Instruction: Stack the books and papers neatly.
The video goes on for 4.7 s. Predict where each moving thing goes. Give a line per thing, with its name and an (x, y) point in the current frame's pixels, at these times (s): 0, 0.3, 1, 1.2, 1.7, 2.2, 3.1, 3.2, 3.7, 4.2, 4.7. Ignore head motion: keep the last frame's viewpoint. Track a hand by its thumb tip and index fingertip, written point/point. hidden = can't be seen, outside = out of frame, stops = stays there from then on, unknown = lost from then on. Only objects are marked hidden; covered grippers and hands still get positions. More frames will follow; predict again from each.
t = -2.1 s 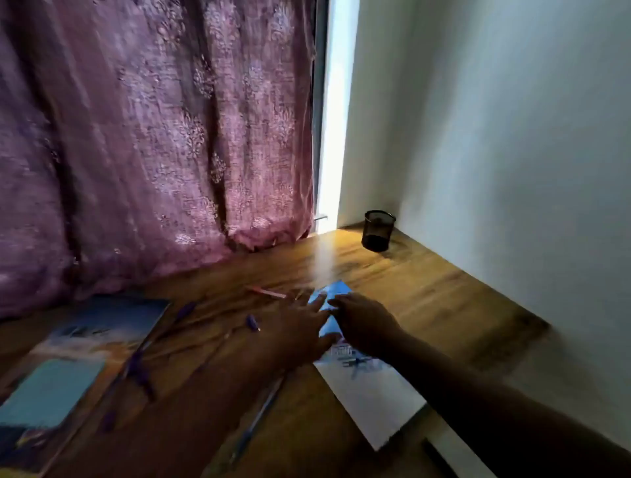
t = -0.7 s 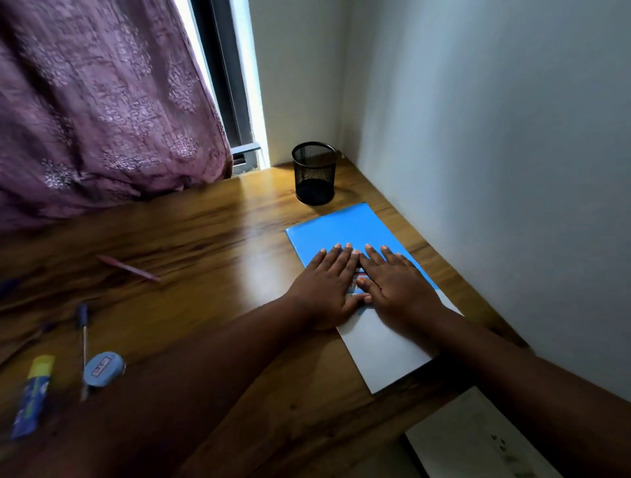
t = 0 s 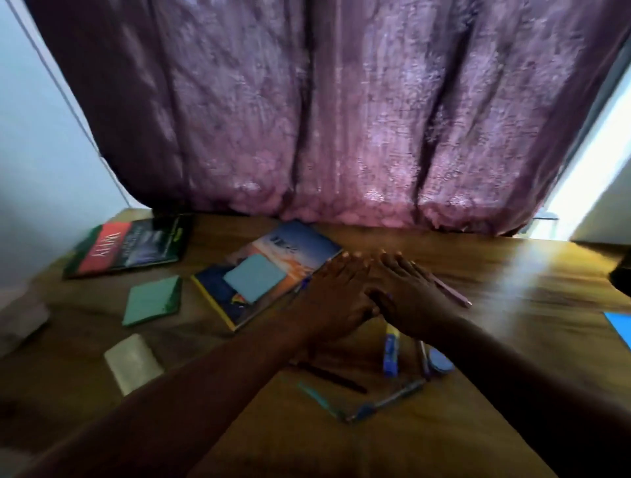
notebook with sunset car cover: (271, 271) (271, 271) (256, 266) (248, 255) (212, 197) (376, 220) outside outside outside hidden hidden
light blue sticky note pad: (254, 277) (233, 272) (237, 272) (236, 281) (242, 295) (254, 294) stops
left hand: (377, 308)/(365, 269) (225, 272)/(225, 261) (223, 259)/(219, 260) (218, 244)/(217, 243) (192, 194)/(195, 184) (347, 225)/(339, 207) outside outside outside (301, 300)/(292, 278) (125, 251)/(110, 237)
right hand: (372, 291)/(370, 270) (247, 279)/(256, 257) (231, 292)/(242, 263) (229, 303)/(240, 270) (223, 287)/(247, 272) (403, 237)/(409, 228) outside outside outside (314, 272)/(328, 253) (142, 258)/(151, 244)

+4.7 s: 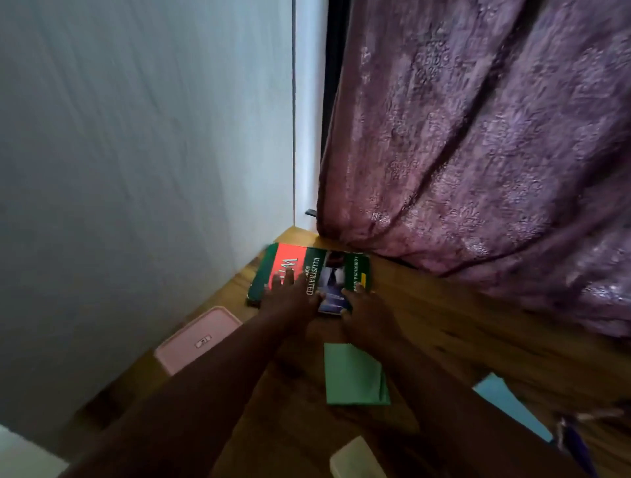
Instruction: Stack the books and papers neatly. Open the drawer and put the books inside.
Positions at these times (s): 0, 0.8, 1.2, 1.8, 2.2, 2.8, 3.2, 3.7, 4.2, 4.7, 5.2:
green and red WHY book: (312, 276) (335, 271) (427, 291) outside hidden hidden hidden hidden hidden hidden hidden
left hand: (322, 293)/(302, 269) (320, 262)/(303, 269) (365, 271)/(368, 278) outside unknown
right hand: (343, 310)/(345, 289) (370, 267)/(370, 271) (444, 302)/(443, 291) unknown

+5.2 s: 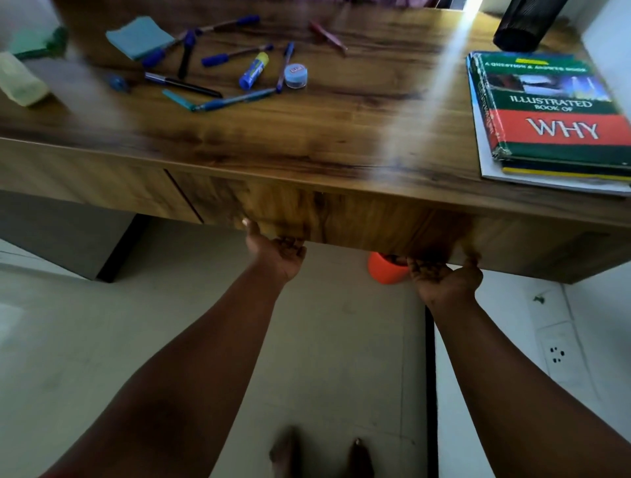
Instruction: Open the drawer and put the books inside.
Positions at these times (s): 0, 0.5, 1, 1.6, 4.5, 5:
blue and white notebook: (485, 158) (485, 158) (485, 158) (485, 158) (552, 416) (486, 404)
notebook with sunset car cover: (564, 174) (564, 174) (564, 174) (564, 174) (556, 392) (491, 391)
green and red WHY book: (552, 109) (552, 109) (552, 109) (552, 109) (545, 300) (489, 302)
wooden desk drawer: (380, 223) (370, 268) (370, 332) (369, 364) (362, 415) (362, 415)
left hand: (250, 216)/(293, 227) (237, 253)/(281, 269) (285, 347)/(289, 349) (298, 330)/(316, 326) (497, 310)/(479, 306) (442, 322)/(444, 317)
right hand: (461, 244)/(431, 245) (468, 301)/(435, 287) (422, 378)/(415, 382) (442, 362)/(424, 346) outside/(609, 328) (544, 326)/(552, 299)

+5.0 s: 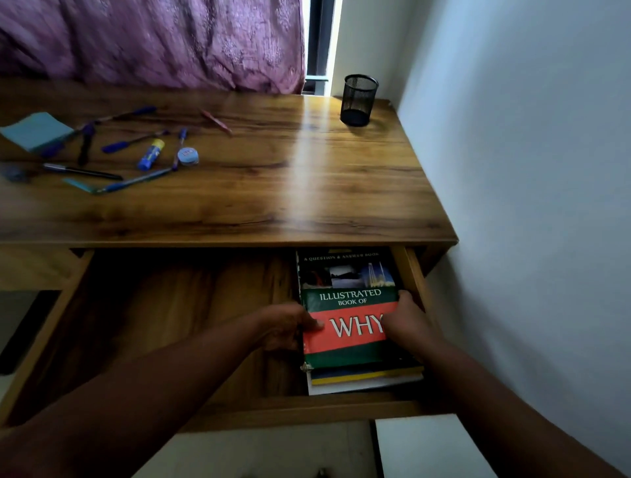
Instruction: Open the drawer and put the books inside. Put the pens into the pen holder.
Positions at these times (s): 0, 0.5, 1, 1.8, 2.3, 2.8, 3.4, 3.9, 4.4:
blue and white notebook: (360, 384) (348, 391) (313, 388) hidden hidden hidden hidden hidden hidden
notebook with sunset car cover: (365, 375) (351, 383) (315, 382) hidden hidden hidden hidden hidden hidden
wooden desk drawer: (256, 416) (256, 416) (275, 413) (282, 285) (278, 278) (276, 273) (276, 273) (276, 273) hidden
left hand: (320, 330)/(323, 326) (320, 323)/(295, 315) (240, 428)/(221, 360) (250, 271)/(227, 222) (243, 270)/(233, 226) (245, 267)/(234, 225) (192, 257)/(201, 219) (47, 199)/(50, 187) (58, 159)/(56, 152)
right hand: (383, 316)/(390, 296) (365, 327)/(375, 322) (298, 417)/(314, 372) (297, 279)/(311, 228) (302, 258)/(310, 226) (302, 255)/(311, 224) (262, 237)/(295, 233) (130, 188)/(145, 170) (83, 134)/(88, 147)

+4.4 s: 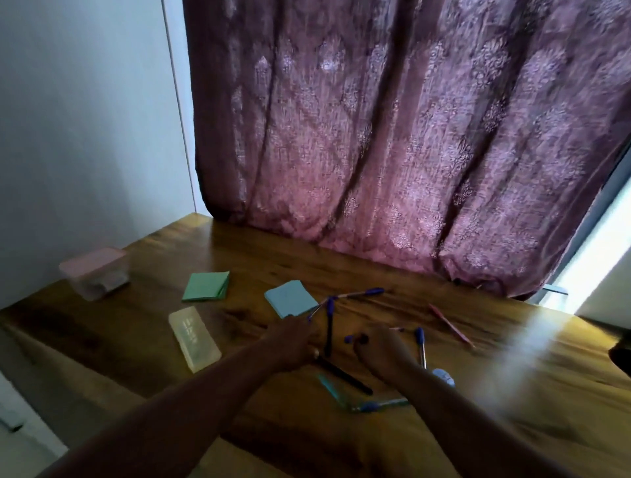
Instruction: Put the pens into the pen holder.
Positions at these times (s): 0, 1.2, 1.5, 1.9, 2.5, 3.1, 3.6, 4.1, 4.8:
black pen with silver end: (341, 373) (362, 300) (520, 290) outside outside outside hidden hidden hidden
black pen with blue cap: (329, 327) (395, 294) (579, 296) outside outside outside hidden hidden hidden
clear pen with blue cap: (315, 311) (315, 311) (315, 311) (315, 311) (315, 311) (315, 311) (315, 311) (314, 311) (344, 272)
clear pen with blue cap: (373, 334) (373, 334) (373, 334) (373, 334) (373, 334) (373, 334) (373, 334) (369, 334) (374, 289)
left hand: (319, 350)/(313, 337) (360, 261)/(361, 266) (524, 251)/(523, 251) outside outside (618, 297)/(611, 295) (373, 282)/(367, 285) (313, 328)/(302, 321) (350, 262)/(341, 264)
right hand: (357, 340)/(357, 353) (400, 271)/(402, 274) (598, 276)/(597, 280) outside outside outside (469, 283)/(477, 285) (341, 337)/(333, 327) (390, 297)/(386, 288)

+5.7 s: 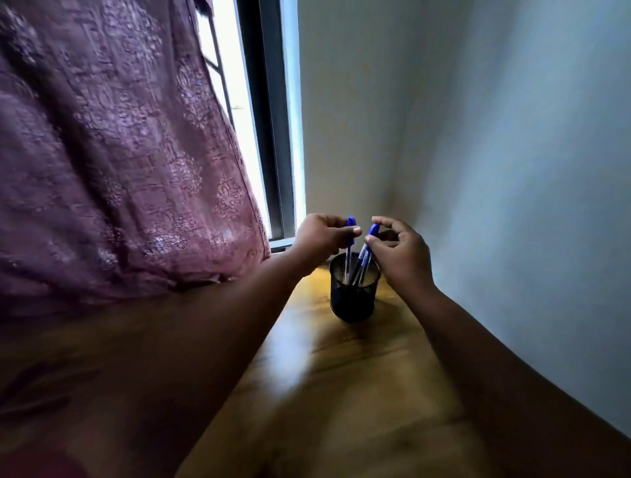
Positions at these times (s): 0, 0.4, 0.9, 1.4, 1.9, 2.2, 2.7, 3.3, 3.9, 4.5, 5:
clear pen with blue cap: (366, 254) (352, 263) hidden hidden hidden hidden hidden hidden hidden hidden hidden
clear pen with blue cap: hidden hidden hidden (8, 389) (138, 284) (300, 231) (343, 251) hidden hidden hidden hidden
pink pen: (143, 381) (143, 381) (143, 381) (128, 385) (202, 274) (380, 223) (366, 265) hidden hidden hidden (256, 330)
clear pen with blue cap: outside outside outside outside outside outside outside outside outside outside (29, 404)
left hand: (362, 232)/(357, 231) (351, 254)/(339, 238) (121, 313)/(116, 316) (9, 398)/(2, 390) (134, 278)/(131, 263) (303, 225)/(297, 218) (349, 244)/(342, 244) (288, 277)/(284, 266) outside outside outside
right hand: (367, 236)/(371, 219) (360, 254)/(365, 233) (199, 308)/(198, 302) (135, 402)/(164, 390) (236, 260)/(233, 251) (403, 196)/(401, 184) (364, 246)/(363, 234) (323, 255)/(325, 236) (52, 440)/(66, 442) (49, 450)/(89, 423) (83, 356)/(84, 366)

